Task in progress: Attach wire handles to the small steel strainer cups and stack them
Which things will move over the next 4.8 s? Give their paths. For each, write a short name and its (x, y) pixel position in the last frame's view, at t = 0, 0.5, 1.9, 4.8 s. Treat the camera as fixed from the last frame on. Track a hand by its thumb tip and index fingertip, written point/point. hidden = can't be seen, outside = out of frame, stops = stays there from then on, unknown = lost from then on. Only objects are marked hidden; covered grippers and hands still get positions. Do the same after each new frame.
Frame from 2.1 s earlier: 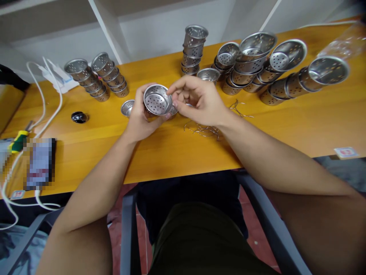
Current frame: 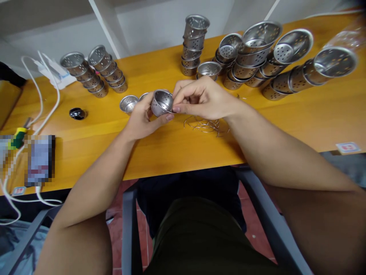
small steel strainer cup: (162, 103) (162, 103) (212, 59) (211, 60)
small steel strainer cup: (170, 104) (170, 104) (170, 104) (159, 96)
left hand: (170, 124)/(170, 98) (171, 122)/(170, 98) (158, 102)/(150, 81) (167, 117)/(149, 75)
right hand: (171, 115)/(173, 112) (172, 114)/(174, 114) (208, 70)/(206, 72) unknown

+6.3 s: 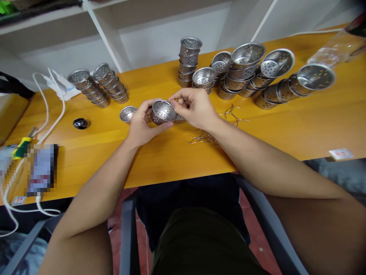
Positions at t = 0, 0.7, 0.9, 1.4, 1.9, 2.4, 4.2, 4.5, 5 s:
small steel strainer cup: (164, 112) (159, 111) (159, 112) (158, 111) (154, 108) (194, 62) hidden (205, 70) (205, 70)
small steel strainer cup: hidden hidden hidden hidden hidden (149, 113) (147, 111) (147, 104) (151, 105)
thin curved wire handle: (168, 102) (166, 111) (165, 109) (162, 113) (159, 109) hidden hidden hidden hidden
left hand: (171, 129)/(161, 103) (171, 121)/(164, 106) (171, 127)/(163, 105) (171, 126)/(160, 103) (168, 123)/(156, 97) (164, 123)/(150, 92) (157, 122)/(143, 97) (160, 117)/(141, 90) (162, 119)/(146, 89)
right hand: (170, 104)/(167, 106) (162, 111)/(166, 111) (164, 115)/(170, 112) (159, 118)/(168, 114) (161, 112)/(161, 110) (189, 80)/(189, 76) unknown

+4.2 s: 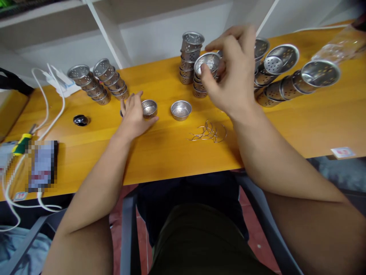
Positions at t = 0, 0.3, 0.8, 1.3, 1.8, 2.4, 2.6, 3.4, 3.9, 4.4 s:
small steel strainer cup: (148, 108) (148, 101) (152, 102) (154, 102) (160, 106) (160, 112) (161, 112) (161, 112) (160, 112) (155, 108)
thin curved wire handle: hidden hidden (181, 131) (178, 103) (173, 98) (168, 101) (168, 101) (166, 111) (163, 117) (160, 108)
left hand: (158, 120)/(144, 94) (160, 114)/(142, 86) (163, 117)/(147, 86) (163, 116)/(149, 87) (170, 123)/(152, 89) (176, 129)/(160, 99) (178, 130)/(162, 101) (175, 128)/(164, 104) (174, 126)/(162, 104) (169, 121)/(156, 99)

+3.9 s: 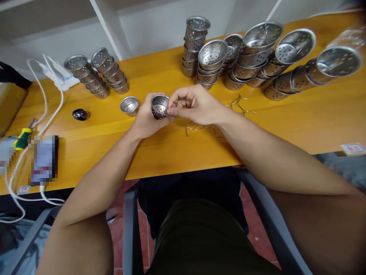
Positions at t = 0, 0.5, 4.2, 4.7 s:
small steel strainer cup: (161, 105) (156, 101) (310, 25) (316, 28)
thin curved wire handle: (164, 111) (161, 102) hidden hidden
left hand: (175, 121)/(163, 97) (170, 115)/(156, 92) (165, 113)/(159, 92) (165, 113)/(159, 92)
right hand: (163, 119)/(170, 111) (171, 110)/(163, 102) (273, 59)/(282, 37) (288, 27)/outside

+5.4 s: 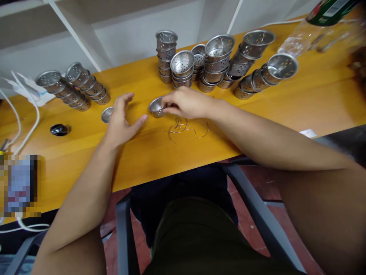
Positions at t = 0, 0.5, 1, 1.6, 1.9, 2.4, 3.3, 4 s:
small steel strainer cup: (158, 107) (139, 108) (140, 108) (137, 110) (139, 107) (143, 110) stops
thin curved wire handle: hidden hidden (181, 122) (152, 97) (145, 90) (149, 100) (145, 115) (143, 116)
left hand: (149, 121)/(134, 97) (150, 121)/(135, 96) (149, 122)/(134, 98) (153, 121)/(134, 100) (150, 122)/(134, 97) (155, 125)/(140, 100) (150, 124)/(146, 107) (155, 125)/(143, 105)
right hand: (162, 114)/(164, 115) (194, 125)/(199, 125) (182, 122)/(191, 119) (149, 108)/(154, 101) (143, 98)/(154, 95) (142, 106)/(146, 104) (146, 122)/(151, 113) (142, 125)/(149, 116)

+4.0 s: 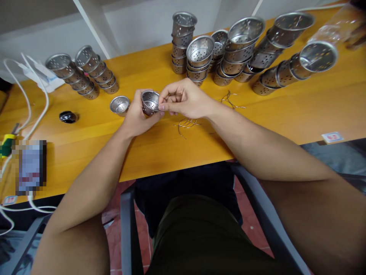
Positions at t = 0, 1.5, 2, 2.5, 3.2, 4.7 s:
small steel strainer cup: (151, 102) (170, 86) (174, 75) stops
small steel strainer cup: (120, 105) (120, 105) (122, 104) (140, 97) (142, 97) (156, 102)
thin curved wire handle: hidden hidden hidden (179, 128) (164, 104) (162, 93)
left hand: (165, 117)/(153, 95) (154, 101)/(138, 78) (134, 113)/(115, 95) (154, 111)/(137, 83) (155, 112)/(139, 85) (164, 125)/(156, 94)
right hand: (154, 115)/(160, 107) (169, 97)/(168, 92) (163, 104)/(158, 96) (180, 126)/(177, 127) (169, 109)/(165, 106) (159, 96)/(156, 95)

